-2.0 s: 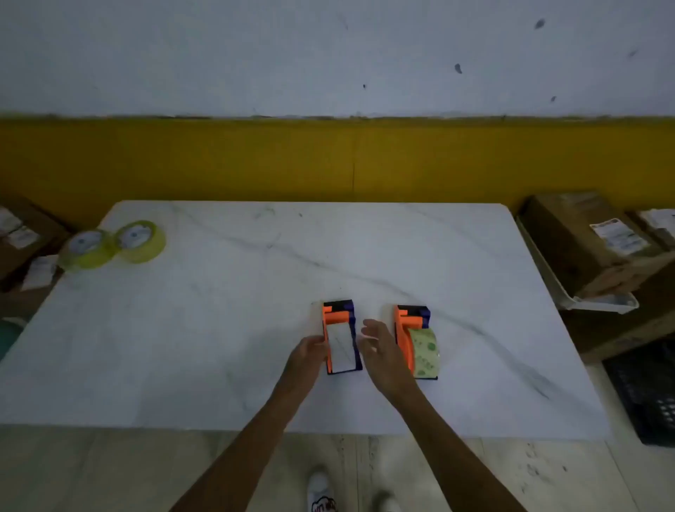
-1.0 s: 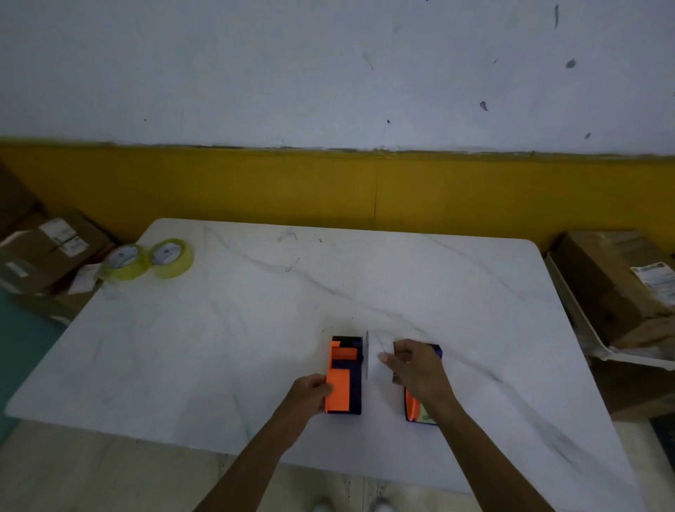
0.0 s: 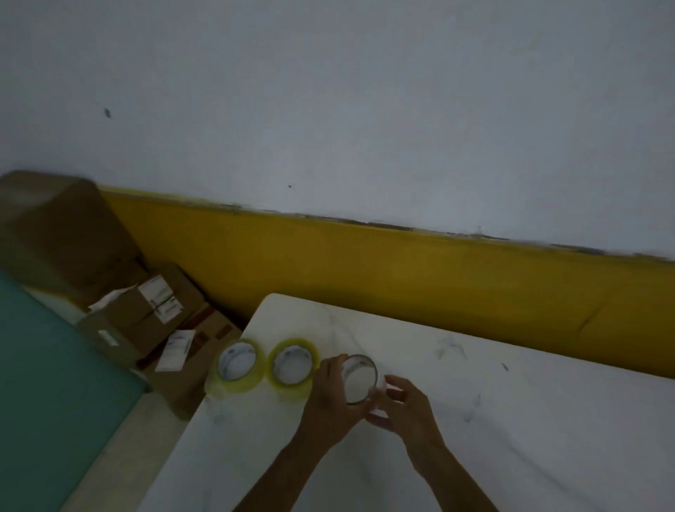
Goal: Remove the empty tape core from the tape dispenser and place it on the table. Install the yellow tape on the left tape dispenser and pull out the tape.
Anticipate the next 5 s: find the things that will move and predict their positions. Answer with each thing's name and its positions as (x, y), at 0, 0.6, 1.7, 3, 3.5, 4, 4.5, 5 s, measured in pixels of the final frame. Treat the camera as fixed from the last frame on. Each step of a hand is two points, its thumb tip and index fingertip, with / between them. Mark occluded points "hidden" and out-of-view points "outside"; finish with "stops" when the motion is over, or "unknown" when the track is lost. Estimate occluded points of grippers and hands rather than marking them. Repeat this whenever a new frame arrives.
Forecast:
empty white tape core: (360, 380) (360, 360) (365, 366) stops
yellow tape roll: (293, 366) (300, 360) outside outside outside outside outside outside
left hand: (379, 399)/(350, 359) (311, 364)/(300, 342) outside outside outside outside outside outside
right hand: (372, 390)/(377, 381) (369, 372)/(378, 353) outside outside outside outside outside outside

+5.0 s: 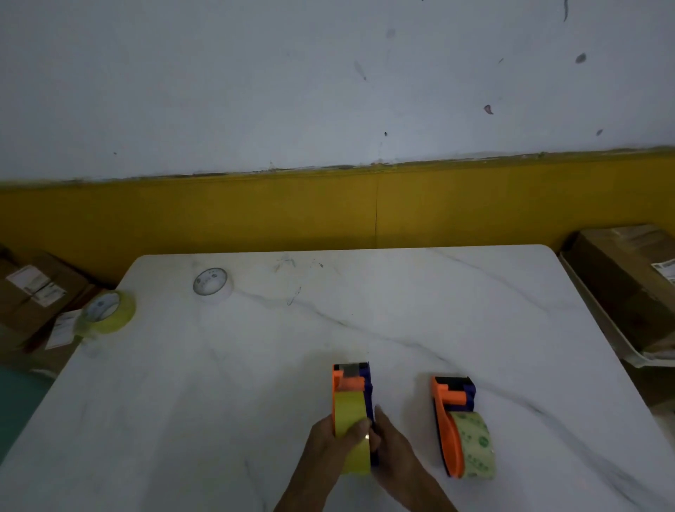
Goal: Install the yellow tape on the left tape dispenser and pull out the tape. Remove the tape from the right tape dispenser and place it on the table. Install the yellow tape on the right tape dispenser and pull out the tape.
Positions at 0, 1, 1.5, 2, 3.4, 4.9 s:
orange and blue tape dispenser: (454, 414) (454, 414) (460, 412) (465, 431) (441, 415) (441, 415)
green patterned tape roll: (474, 444) (477, 447) (478, 448) (478, 439) (231, 328) (176, 298)
yellow tape roll: (351, 431) (337, 424) stops
yellow tape roll: (109, 311) (109, 311) (109, 311) (109, 311) (109, 311) (250, 306)
left hand: (372, 424)/(375, 437) (366, 393)/(346, 370) (488, 439)/(481, 443) (464, 417)/(479, 421) (224, 331)/(210, 316) (229, 290)/(245, 289)
right hand: (365, 411)/(348, 427) (416, 403)/(409, 402) (493, 431)/(487, 431) (485, 432)/(488, 429) (236, 320)/(239, 320) (276, 307)/(270, 306)

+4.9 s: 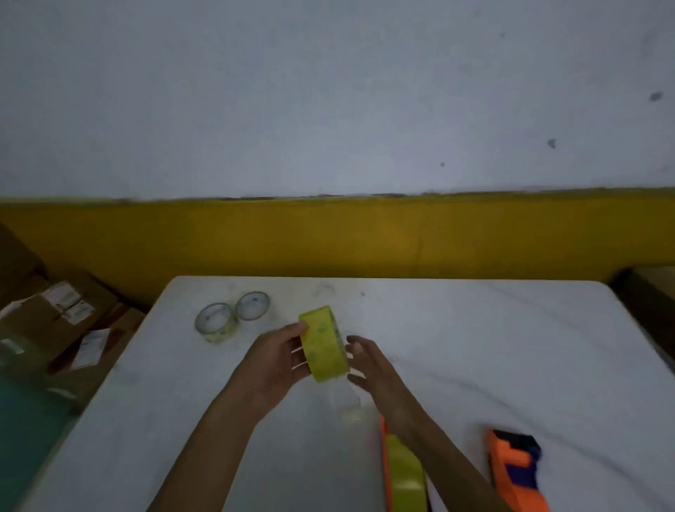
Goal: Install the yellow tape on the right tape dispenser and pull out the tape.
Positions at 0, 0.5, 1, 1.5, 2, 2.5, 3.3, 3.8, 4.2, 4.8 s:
orange and blue tape dispenser: (517, 472) (517, 472) (532, 492) (519, 476) (521, 483) (515, 481) (526, 493) (521, 491) (521, 498) (517, 505)
yellow tape roll: (324, 343) (651, 485) outside outside outside outside outside outside outside outside
left hand: (305, 325)/(321, 325) outside/(628, 482) outside outside outside/(520, 463) outside (580, 502)/outside outside outside outside
right hand: (354, 346)/(341, 342) (649, 489)/(622, 461) (623, 494)/(607, 483) (572, 496)/(557, 483) (543, 492)/(541, 496) (545, 504)/(539, 470) (540, 453)/(536, 440) (545, 407)/(540, 401) (543, 372)/(538, 367) (535, 371)/(531, 368)

